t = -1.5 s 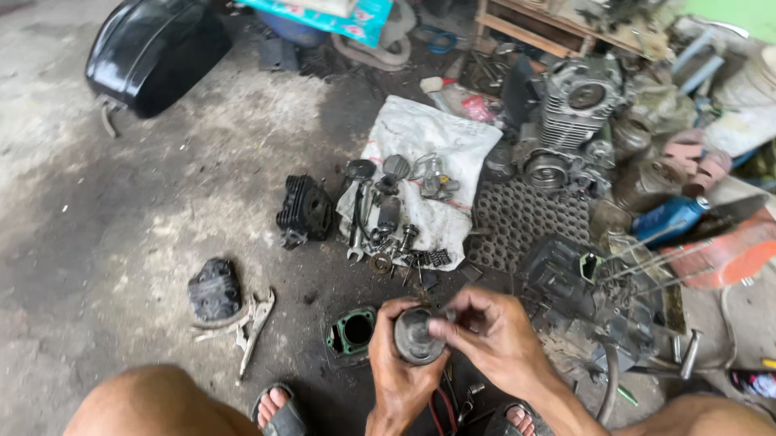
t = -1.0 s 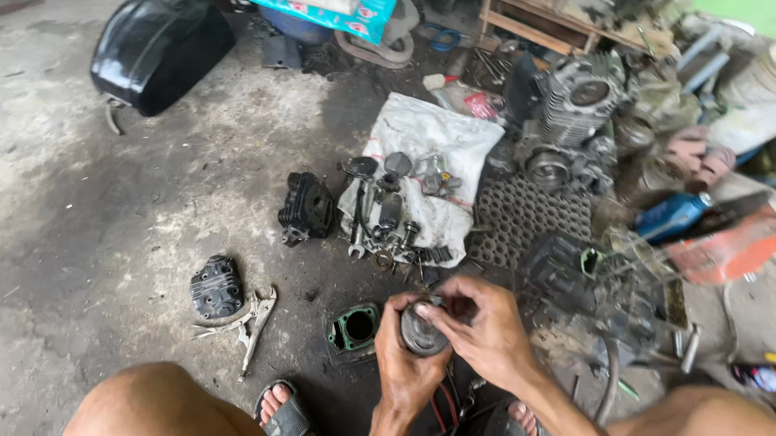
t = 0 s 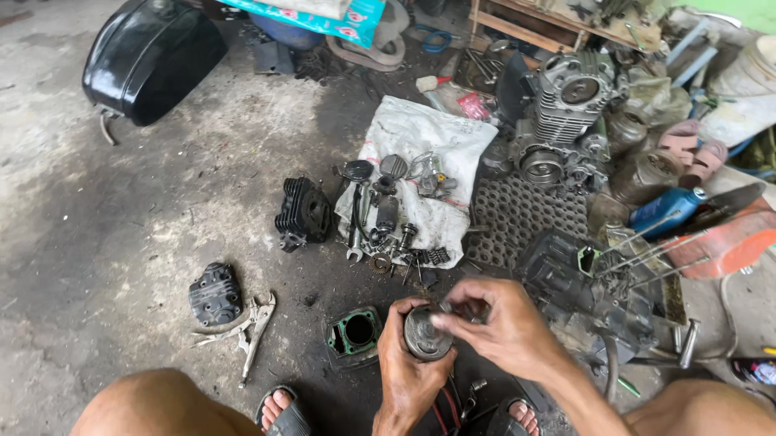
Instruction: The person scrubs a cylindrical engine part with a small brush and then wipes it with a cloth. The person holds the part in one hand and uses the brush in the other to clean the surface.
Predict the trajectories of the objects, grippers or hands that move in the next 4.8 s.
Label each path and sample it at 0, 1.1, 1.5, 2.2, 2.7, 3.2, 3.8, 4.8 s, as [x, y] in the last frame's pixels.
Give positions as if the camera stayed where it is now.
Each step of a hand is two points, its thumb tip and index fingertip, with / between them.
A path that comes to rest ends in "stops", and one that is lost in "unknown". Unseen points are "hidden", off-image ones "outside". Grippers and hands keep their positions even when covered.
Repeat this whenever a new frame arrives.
gray metal piston: [427, 333] [426, 337] [433, 340] [419, 337] [421, 342] [424, 349] [421, 352] [425, 345]
small gray abrasive cloth: [446, 311] [440, 319] [448, 318] [442, 342] [451, 312] [455, 321] [454, 331] [452, 305]
left hand: [450, 337]/[425, 307] [451, 348]/[429, 312] [464, 352]/[435, 315] [457, 351]/[425, 312] [451, 352]/[420, 315] [451, 347]/[425, 319] [453, 345]/[422, 320] [451, 355]/[423, 325]
right hand: [429, 331]/[435, 327] [427, 340]/[437, 330] [432, 347]/[438, 338] [436, 353]/[439, 337] [440, 332]/[445, 319] [439, 340]/[450, 333] [443, 337]/[452, 337] [438, 330]/[448, 330]

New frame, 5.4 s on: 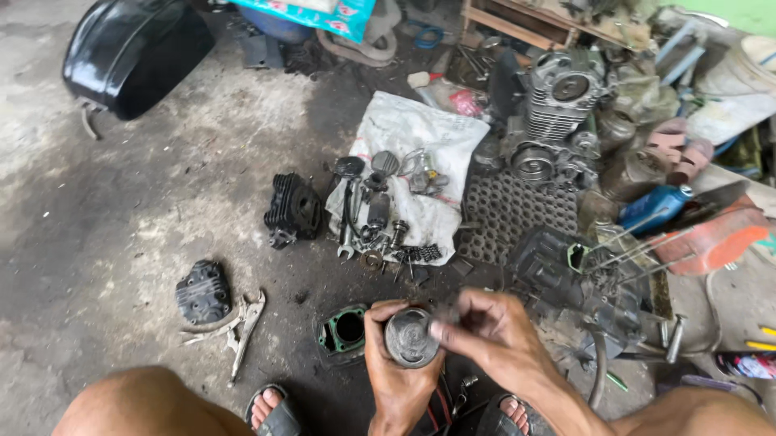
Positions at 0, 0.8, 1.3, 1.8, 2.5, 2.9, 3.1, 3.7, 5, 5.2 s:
gray metal piston: [411, 338] [400, 334] [409, 333] [408, 323] [408, 352] [405, 344] [403, 351] [399, 352] [386, 346] [406, 357]
small gray abrasive cloth: [446, 317] [437, 329] [442, 323] [466, 300] [460, 301] [464, 300] [460, 309] [432, 334] [455, 304] [435, 315]
left hand: [442, 338]/[408, 312] [436, 332]/[399, 312] [435, 336]/[404, 307] [427, 360]/[416, 287] [370, 314]/[404, 322] [371, 304]/[411, 322] [368, 306]/[410, 329] [363, 319]/[402, 333] [359, 317]/[389, 325] [376, 318]/[406, 334]
right hand: [432, 327]/[455, 334] [424, 330]/[456, 342] [429, 321]/[453, 331] [462, 310]/[463, 316] [464, 321]/[469, 290] [470, 312]/[473, 303] [459, 319]/[458, 308] [427, 348]/[430, 333] [446, 323]/[446, 335] [426, 332]/[438, 350]

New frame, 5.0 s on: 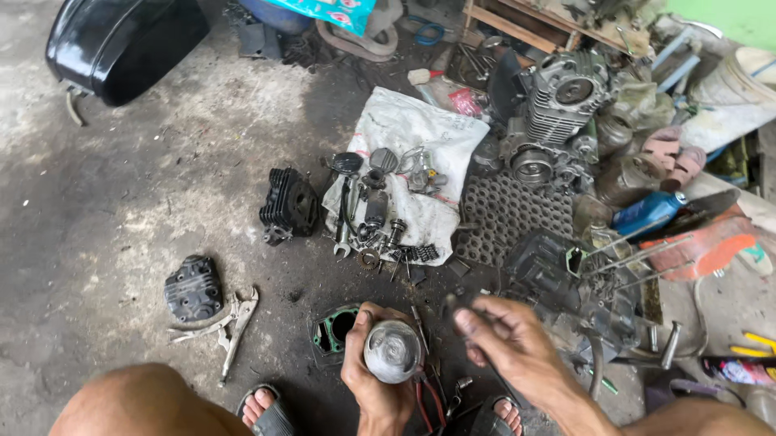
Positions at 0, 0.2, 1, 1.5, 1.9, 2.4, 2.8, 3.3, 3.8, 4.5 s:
gray metal piston: [392, 351] [414, 363] [404, 359] [405, 356] [402, 357] [410, 358] [409, 360] [417, 364] stops
small gray abrasive cloth: [462, 309] [442, 319] [447, 349] [445, 336] [437, 353] [448, 338] [446, 334] stops
left hand: [364, 320]/[395, 329] [384, 322]/[413, 340] [379, 324]/[408, 339] [374, 325]/[405, 335] [373, 321]/[401, 335] [382, 320]/[408, 337] [384, 326]/[410, 344] [399, 320]/[414, 346] stops
right hand: [454, 329]/[452, 340] [433, 337]/[445, 356] [426, 348]/[456, 366] [423, 339]/[448, 359] [421, 341]/[439, 364] [426, 335]/[449, 354] [423, 345]/[460, 356] [422, 346]/[456, 349] [422, 343]/[444, 347] [431, 343]/[439, 340]

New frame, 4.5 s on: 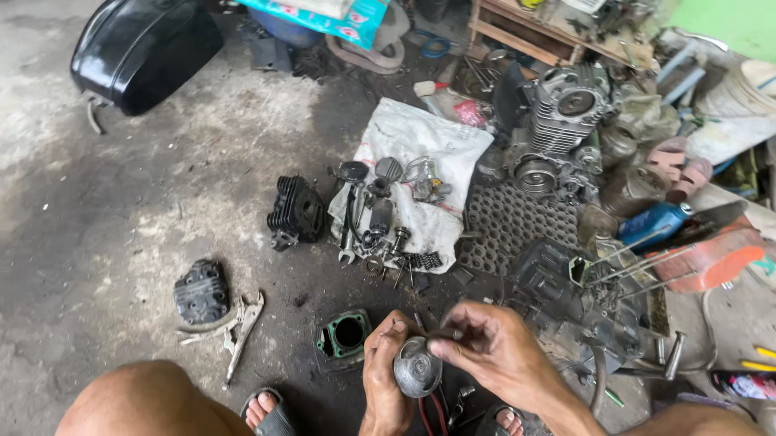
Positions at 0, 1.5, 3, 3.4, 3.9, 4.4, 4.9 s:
gray metal piston: [417, 367] [416, 373] [417, 370] [417, 368] [411, 371] [405, 367] [395, 354]
small gray abrasive cloth: [445, 335] [440, 338] [434, 330] [435, 325] [435, 328] [438, 339] [426, 325]
left hand: [403, 321]/[410, 349] [407, 329]/[404, 355] [400, 333]/[410, 355] [396, 330]/[408, 353] [390, 331]/[404, 354] [384, 327]/[401, 349] [364, 333]/[390, 344]
right hand: [430, 346]/[438, 343] [426, 353]/[435, 351] [430, 350]/[444, 353] [420, 350]/[437, 352] [426, 341]/[449, 348] [423, 347]/[442, 354] [411, 348]/[432, 358]

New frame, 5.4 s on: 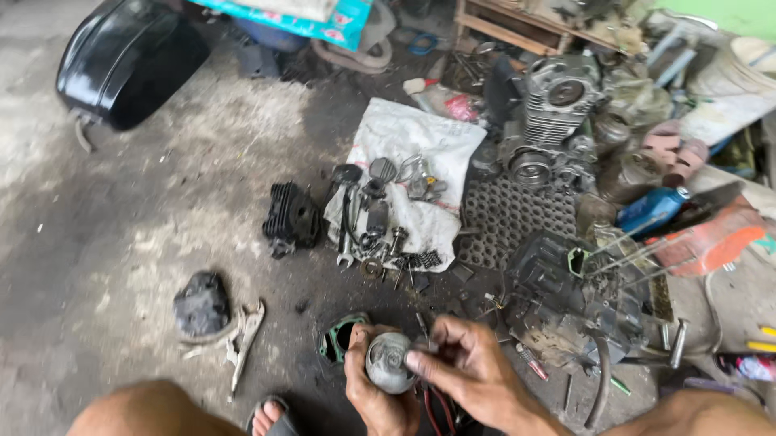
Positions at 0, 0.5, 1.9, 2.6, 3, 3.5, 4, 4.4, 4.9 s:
gray metal piston: [392, 362] [393, 344] [410, 352] [414, 356] stops
small gray abrasive cloth: [424, 346] [424, 320] [427, 334] [430, 333] [435, 359] [423, 352] [413, 345] [425, 354] [422, 328]
left hand: [361, 336]/[386, 338] [361, 331]/[380, 335] [381, 327]/[406, 345] [378, 329]/[408, 347] [377, 330]/[408, 341] [379, 335]/[404, 348] [377, 340]/[405, 349] [381, 336]/[407, 345] [383, 340]/[411, 343]
right hand: [412, 346]/[426, 354] [406, 347]/[424, 356] [413, 352]/[432, 361] [416, 348]/[439, 355] [415, 370]/[433, 369] [405, 365]/[432, 364] [403, 365]/[430, 364] [403, 361]/[433, 364] [403, 351]/[435, 358]

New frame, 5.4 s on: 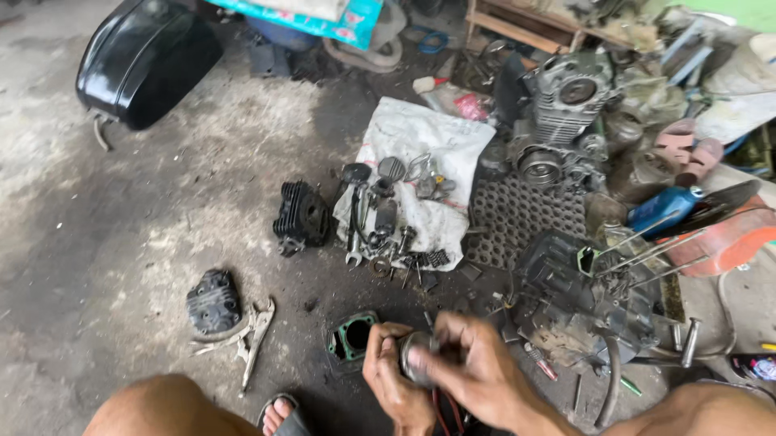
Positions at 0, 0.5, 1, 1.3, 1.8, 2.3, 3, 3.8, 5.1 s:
gray metal piston: [418, 358] [416, 361] [386, 353] [392, 358] [391, 364] [391, 353] [395, 353] [390, 358] [409, 352]
small gray abrasive cloth: [429, 345] [426, 336] [448, 335] [439, 354] [429, 349] [428, 326] [430, 317] [425, 345] [423, 344]
left hand: [389, 343]/[413, 344] [383, 351]/[407, 345] [351, 343]/[372, 332] [358, 346]/[382, 338] [357, 351]/[382, 341] [356, 346]/[372, 342] [359, 352]/[384, 344] [361, 343]/[382, 338] [378, 340]/[401, 333]
right hand: [413, 348]/[436, 358] [406, 344]/[435, 353] [436, 346]/[441, 347] [420, 364]/[428, 366] [414, 349]/[431, 356] [404, 342]/[429, 352] [414, 338]/[429, 348] [413, 349]/[429, 352] [409, 342]/[425, 354]

